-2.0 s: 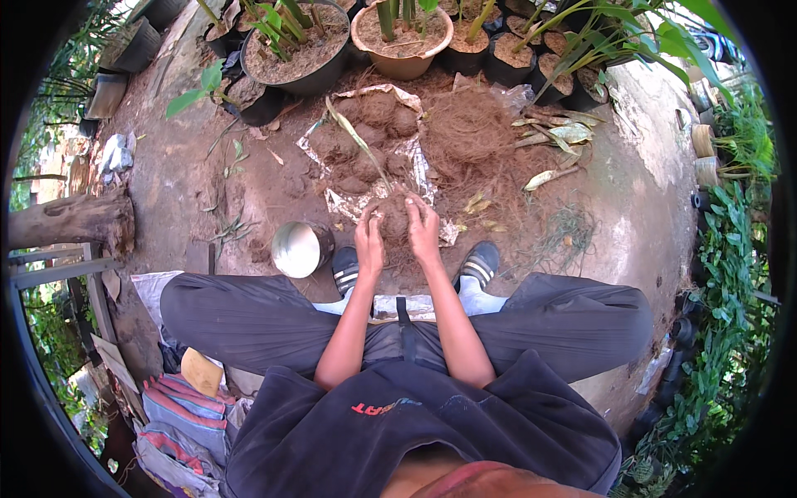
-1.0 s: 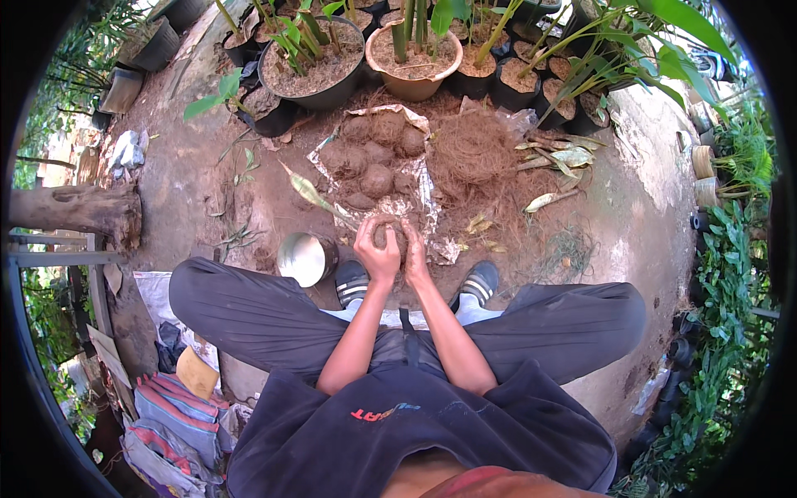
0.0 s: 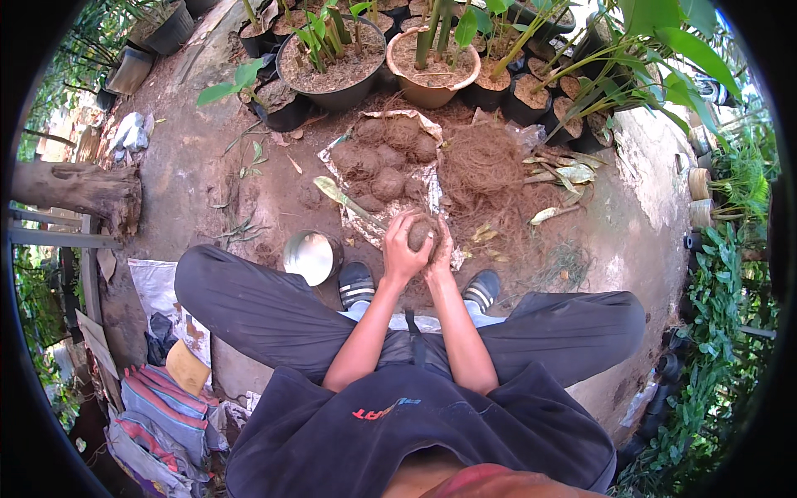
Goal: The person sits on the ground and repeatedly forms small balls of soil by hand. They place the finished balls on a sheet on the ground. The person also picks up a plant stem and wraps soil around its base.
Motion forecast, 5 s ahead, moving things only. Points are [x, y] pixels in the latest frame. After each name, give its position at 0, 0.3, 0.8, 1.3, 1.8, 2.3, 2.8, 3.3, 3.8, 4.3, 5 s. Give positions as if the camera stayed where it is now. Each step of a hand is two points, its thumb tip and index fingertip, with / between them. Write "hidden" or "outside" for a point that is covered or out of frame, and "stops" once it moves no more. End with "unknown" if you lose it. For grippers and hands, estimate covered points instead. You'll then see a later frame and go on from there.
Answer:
soil ball with a long-leaf plant stem: [421, 234] [415, 234] [405, 238] [414, 229] [410, 229] [405, 224] [411, 227] [411, 231] [394, 233] [383, 230] [378, 225]
left hand: [428, 232]/[421, 214] [422, 234]/[417, 220] [413, 233]/[406, 224] [420, 225]/[409, 206] [409, 223]/[402, 216] [398, 222]/[397, 213] [394, 221]/[402, 214] [414, 222]/[400, 209] [374, 218]/[390, 212] [359, 222]/[374, 212] [350, 215]/[364, 207]
right hand: [442, 221]/[425, 214] [440, 217]/[420, 214] [418, 224]/[411, 219] [432, 223]/[418, 216] [434, 220]/[420, 211] [428, 214]/[414, 205] [435, 214]/[423, 205] [427, 226]/[414, 217] [408, 229]/[407, 210] [393, 243]/[403, 230] [385, 254]/[390, 242]

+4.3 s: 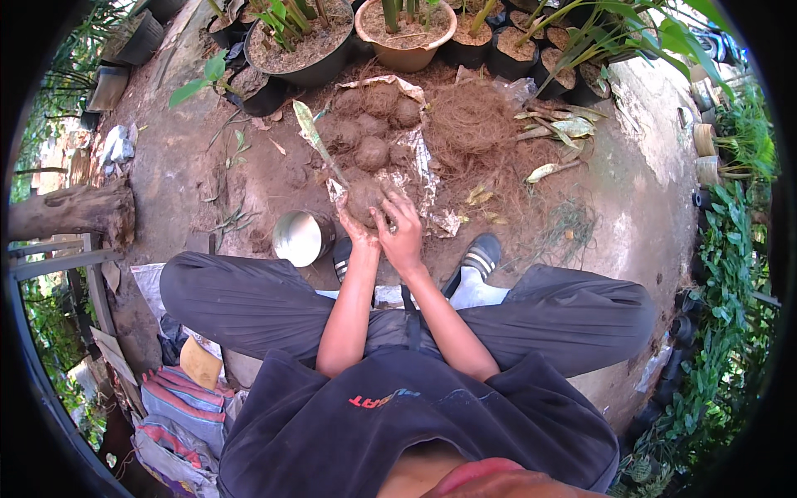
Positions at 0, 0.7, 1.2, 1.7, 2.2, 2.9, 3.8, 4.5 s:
soil ball with a long-leaf plant stem: [366, 202] [361, 197] [366, 198] [372, 199] [427, 200] [396, 203] [368, 210] [379, 208]
left hand: [342, 197]/[358, 185] [332, 190]/[347, 181] [343, 186]/[359, 177] [348, 189]/[364, 180] [412, 205]/[408, 185] [375, 195]/[391, 189] [343, 203]/[364, 193] [356, 199]/[376, 192]
right hand: [376, 215]/[385, 200] [368, 227]/[373, 214] [389, 216]/[391, 204] [390, 216]/[395, 204] [448, 186]/[429, 179] [405, 192]/[403, 185] [497, 161]/[501, 154] [513, 176]/[523, 166]

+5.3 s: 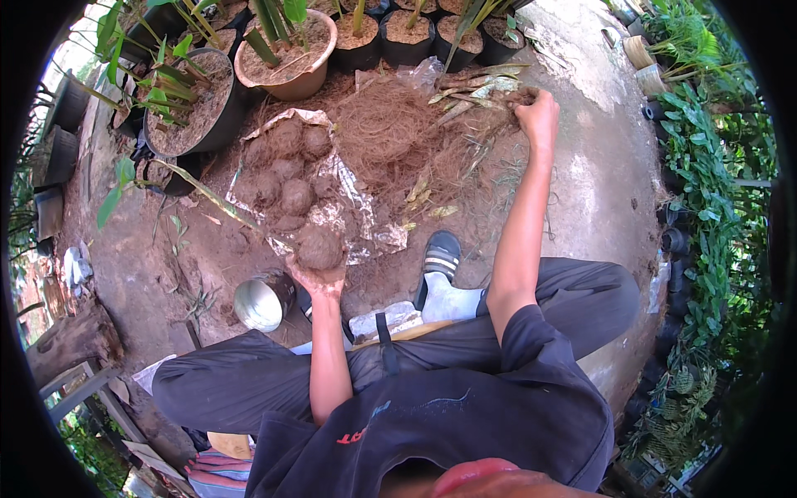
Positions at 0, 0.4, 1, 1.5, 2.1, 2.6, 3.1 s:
handful of brown coconut fiber: [518, 100] [568, 134] [446, 128] [337, 212] [316, 238] [317, 231] [323, 228]
right hand: [518, 104]/[527, 95] [565, 124]/[576, 117] [426, 120]/[424, 105] [336, 223]/[337, 195] [314, 265]/[322, 218] [454, 176]/[463, 163] [506, 154]/[512, 154]

